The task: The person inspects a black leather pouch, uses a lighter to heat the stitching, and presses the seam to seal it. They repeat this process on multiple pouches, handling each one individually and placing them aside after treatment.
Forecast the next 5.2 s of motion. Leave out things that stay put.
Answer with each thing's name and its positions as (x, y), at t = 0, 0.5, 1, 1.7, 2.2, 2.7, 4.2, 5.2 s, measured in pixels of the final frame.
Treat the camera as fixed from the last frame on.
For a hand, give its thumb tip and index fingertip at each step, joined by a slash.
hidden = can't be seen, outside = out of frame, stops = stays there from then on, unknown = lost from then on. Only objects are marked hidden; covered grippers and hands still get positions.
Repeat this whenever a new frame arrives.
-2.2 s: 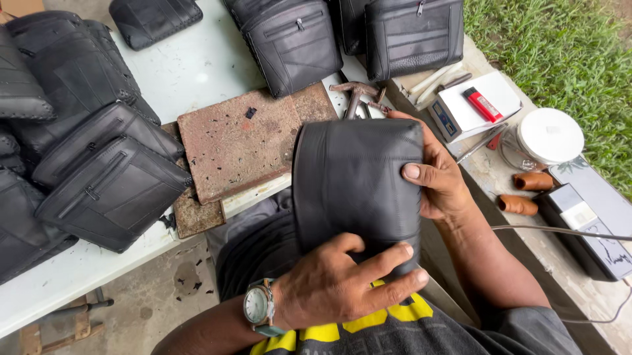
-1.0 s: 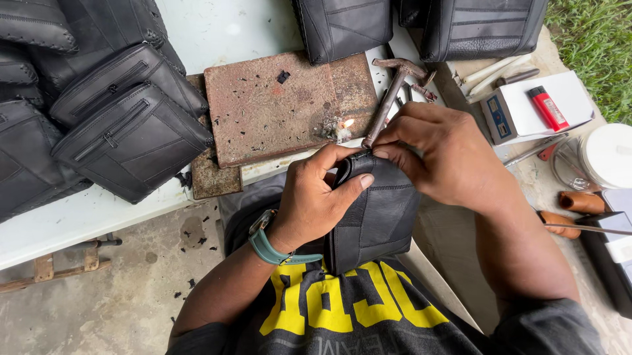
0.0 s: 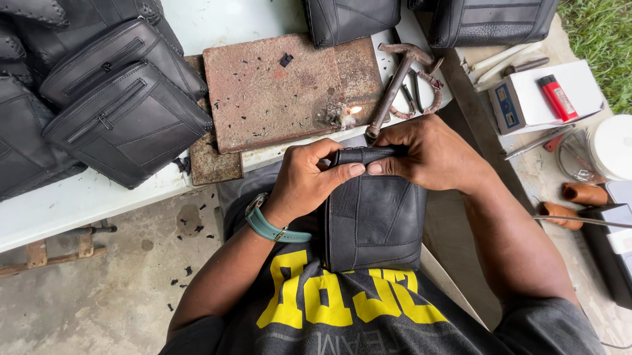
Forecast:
black leather zip pouch: (375, 209) (377, 209) (377, 208) (375, 212) (375, 196) (364, 181) (343, 186) (308, 196)
left hand: (361, 171)/(348, 163) (363, 173)/(353, 143) (347, 156)/(344, 148) (352, 173)/(346, 158) (347, 165)/(338, 144) (321, 190)/(310, 170) (328, 176)/(316, 137) (306, 182)/(298, 160)
right hand: (375, 174)/(378, 154) (378, 177)/(387, 155) (397, 174)/(408, 141) (394, 177)/(411, 161) (397, 174)/(420, 128) (388, 175)/(391, 135) (367, 169)/(381, 151) (313, 185)/(319, 160)

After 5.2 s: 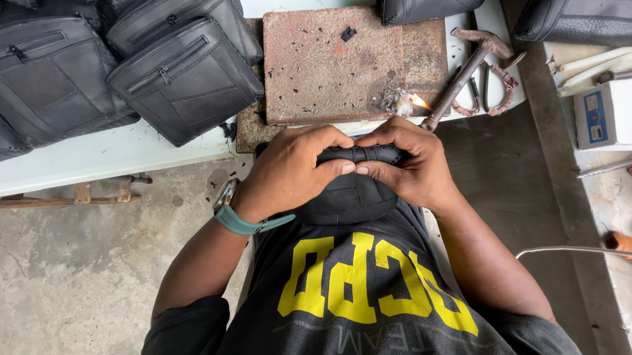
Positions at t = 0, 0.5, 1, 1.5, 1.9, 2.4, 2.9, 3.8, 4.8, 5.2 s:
black leather zip pouch: (351, 183) (344, 180) (332, 166) (318, 145) (328, 179) (329, 189) (304, 44) (340, 82) (383, 91) (359, 88)
left hand: (352, 168)/(347, 145) (342, 156)/(335, 138) (311, 137)/(307, 125) (271, 119)/(266, 114) (316, 169)/(295, 88) (328, 147)/(315, 123) (231, 24)/(210, 31) (269, 38)/(262, 27) (310, 93)/(314, 58) (320, 102)/(309, 67)
right hand: (357, 172)/(368, 148) (350, 165)/(369, 121) (359, 173)/(373, 109) (366, 156)/(378, 104) (374, 151)/(374, 114) (353, 143)/(356, 119) (451, 100)/(432, 51) (422, 90)/(450, 55) (421, 129)/(491, 65) (403, 127)/(455, 79)

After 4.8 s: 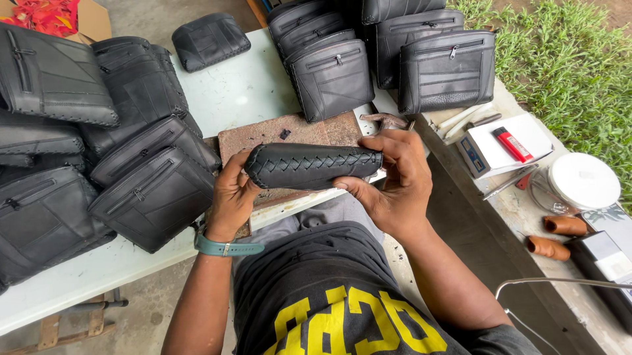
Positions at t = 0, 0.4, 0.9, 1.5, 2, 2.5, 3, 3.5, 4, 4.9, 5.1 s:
black leather zip pouch: (312, 166) (293, 167) (301, 168) (299, 175) (301, 200) (325, 198) (322, 207) (314, 208) (298, 214) (322, 40) (319, 89)
left hand: (264, 176)/(264, 152) (268, 181)/(257, 159) (276, 184)/(237, 144) (268, 198)/(251, 171) (294, 214)/(269, 193) (274, 223)/(270, 189) (277, 207)/(274, 201) (276, 207)/(280, 204) (244, 208)/(254, 202) (192, 43)/(222, 39) (271, 76)/(271, 53)
right hand: (337, 186)/(366, 141) (329, 188)/(350, 151) (342, 185)/(357, 151) (354, 190)/(364, 154) (324, 213)/(334, 160) (360, 197)/(380, 161) (353, 212)/(371, 177) (319, 225)/(310, 204) (343, 241)/(354, 252) (362, 62)/(377, 22) (360, 111)/(372, 86)

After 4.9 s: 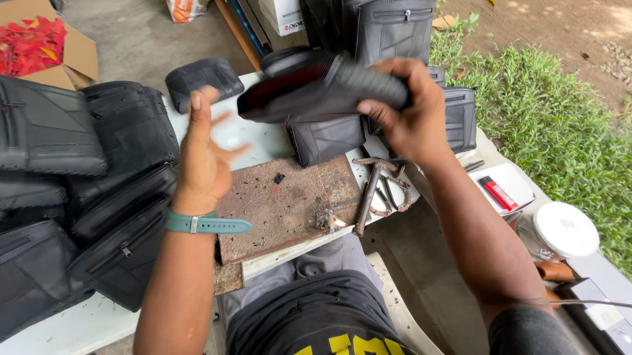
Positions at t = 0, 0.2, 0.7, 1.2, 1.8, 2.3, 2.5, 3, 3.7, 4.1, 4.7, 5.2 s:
black leather zip pouch: (321, 91) (318, 134) (299, 190) (254, 203) (235, 201) (238, 216) (244, 226) (253, 247) (253, 251) (261, 242) (254, 109) (303, 69)
left hand: (197, 92)/(223, 87) (271, 121)/(271, 99) (259, 180)/(251, 151) (219, 210)/(189, 177) (209, 214)/(173, 192) (213, 224)/(181, 206) (219, 229)/(188, 213) (229, 248)/(204, 240) (231, 252)/(213, 250) (233, 253)/(230, 250) (205, 149)/(181, 112) (249, 102)/(230, 59)
right hand: (358, 110)/(372, 77) (358, 155)/(370, 135) (346, 221)/(370, 181) (315, 235)/(335, 197) (318, 258)/(311, 235) (325, 262)/(300, 242) (326, 256)/(298, 238) (304, 241)/(308, 217) (314, 224)/(311, 217) (332, 213)/(321, 200) (293, 137)/(289, 120) (344, 89)/(360, 26)

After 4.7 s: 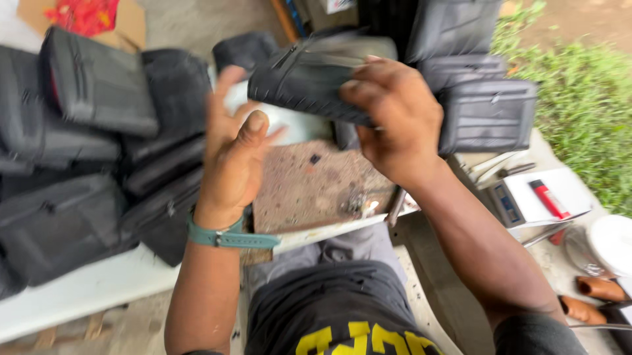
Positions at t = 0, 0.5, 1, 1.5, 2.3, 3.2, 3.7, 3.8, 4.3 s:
black leather zip pouch: (321, 79) (369, 40) (429, 25) (484, 51) (525, 48) (525, 48) (525, 48) (525, 48) hidden
black leather zip pouch with red lining: (244, 52) (244, 52) (244, 52) (244, 52) (260, 59) (316, 76) (381, 272) (426, 333) (414, 336)
left hand: (261, 119)/(240, 78) (303, 74)/(287, 26) (377, 42)/(354, 4) (447, 81)/(434, 50) (258, 85)/(256, 59) (284, 127)/(290, 100) (334, 292)/(336, 286) (339, 311)/(325, 274) (402, 330)/(395, 306)
right hand: (351, 115)/(353, 96) (410, 67)/outside (463, 44)/(475, 15) (509, 57)/(538, 34) (544, 102)/(584, 84) (538, 153)/(534, 115) outside outside (448, 341)/(447, 307)

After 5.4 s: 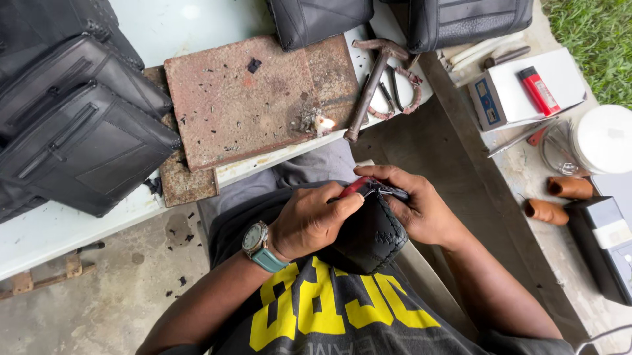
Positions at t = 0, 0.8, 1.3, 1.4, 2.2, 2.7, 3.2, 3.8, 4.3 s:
black leather zip pouch with red lining: (367, 229) (359, 202) (347, 177) (345, 175) (339, 169) (348, 169) (340, 169) (351, 167) (346, 166)
left hand: (348, 207)/(361, 199) (332, 175)/(340, 165) (327, 154)/(335, 144) (326, 151)/(333, 141) (321, 157)/(325, 147) (330, 154)/(336, 143) (319, 160)/(323, 148) (329, 153)/(334, 143) (326, 150)/(330, 138)
right hand: (382, 204)/(362, 172) (368, 180)/(376, 159) (358, 165)/(376, 165) (359, 165)/(376, 165) (351, 170)/(368, 164) (360, 170)/(376, 166) (349, 171)/(361, 162) (361, 169)/(377, 166) (360, 165)/(377, 163)

